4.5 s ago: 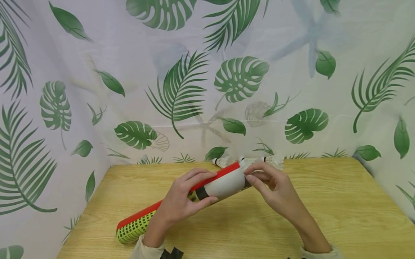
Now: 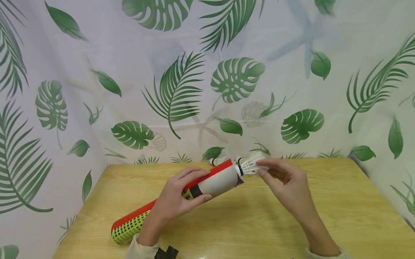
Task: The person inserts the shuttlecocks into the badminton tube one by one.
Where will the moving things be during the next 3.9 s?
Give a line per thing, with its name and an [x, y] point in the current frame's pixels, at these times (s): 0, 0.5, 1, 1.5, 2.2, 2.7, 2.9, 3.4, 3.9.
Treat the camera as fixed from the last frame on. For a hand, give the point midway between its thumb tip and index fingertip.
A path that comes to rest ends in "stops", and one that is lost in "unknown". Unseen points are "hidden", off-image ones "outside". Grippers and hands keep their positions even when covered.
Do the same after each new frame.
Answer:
red, white and yellow-green badminton tube: [177, 201] [179, 202] [181, 202] [181, 202] [178, 201] [171, 198] stops
white feather shuttlecock: [250, 168] [248, 169] [246, 172] [245, 175] [241, 171] [231, 166] stops
white feather shuttlecock: [241, 160] [241, 160] [241, 160] [241, 160] [241, 160] [241, 160] [242, 165] [243, 163] [250, 167]
left hand: [217, 180] [221, 182] [221, 182] [222, 184] [217, 180] [211, 176] stops
right hand: [260, 165] [252, 171] [248, 173] [246, 176] [252, 165] [255, 158] [252, 156] [255, 157] [266, 157]

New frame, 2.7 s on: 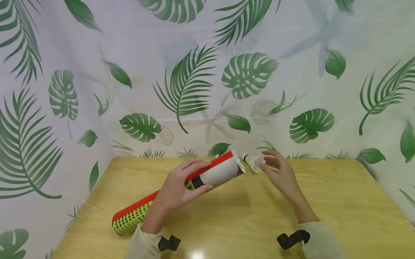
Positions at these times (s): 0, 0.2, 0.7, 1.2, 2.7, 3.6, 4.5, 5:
red, white and yellow-green badminton tube: [178, 192] [178, 192] [177, 192] [177, 192] [179, 193] [184, 195] [180, 195] [157, 192]
white feather shuttlecock: [254, 161] [252, 161] [253, 160] [263, 164] [244, 161] [253, 164] [243, 165] hidden
left hand: [218, 172] [218, 171] [216, 171] [216, 171] [219, 173] [224, 177] [220, 176] [200, 164]
right hand: [263, 156] [259, 154] [261, 155] [274, 156] [255, 159] [249, 164] [247, 162] [242, 155]

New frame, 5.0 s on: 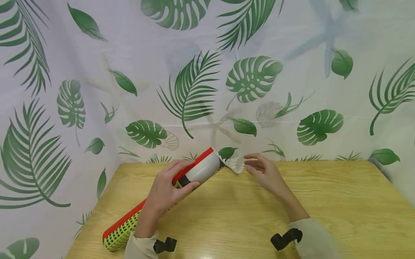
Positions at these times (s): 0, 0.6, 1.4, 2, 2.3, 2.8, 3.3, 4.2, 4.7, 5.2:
red, white and yellow-green badminton tube: [164, 199] [160, 198] [171, 199] [189, 203] [192, 204] [195, 204] [198, 205] [198, 208] [203, 219] [213, 223]
white feather shuttlecock: [234, 164] [229, 164] [265, 165] [266, 166] [264, 169] [263, 171] [264, 175] hidden hidden hidden
left hand: [206, 169] [202, 168] [213, 172] [231, 182] [234, 184] [236, 186] [238, 187] [241, 188] [249, 197] [261, 200]
right hand: [248, 159] [237, 160] [272, 158] [273, 166] [264, 171] [263, 170] [264, 173] [266, 170] [275, 182] [291, 184]

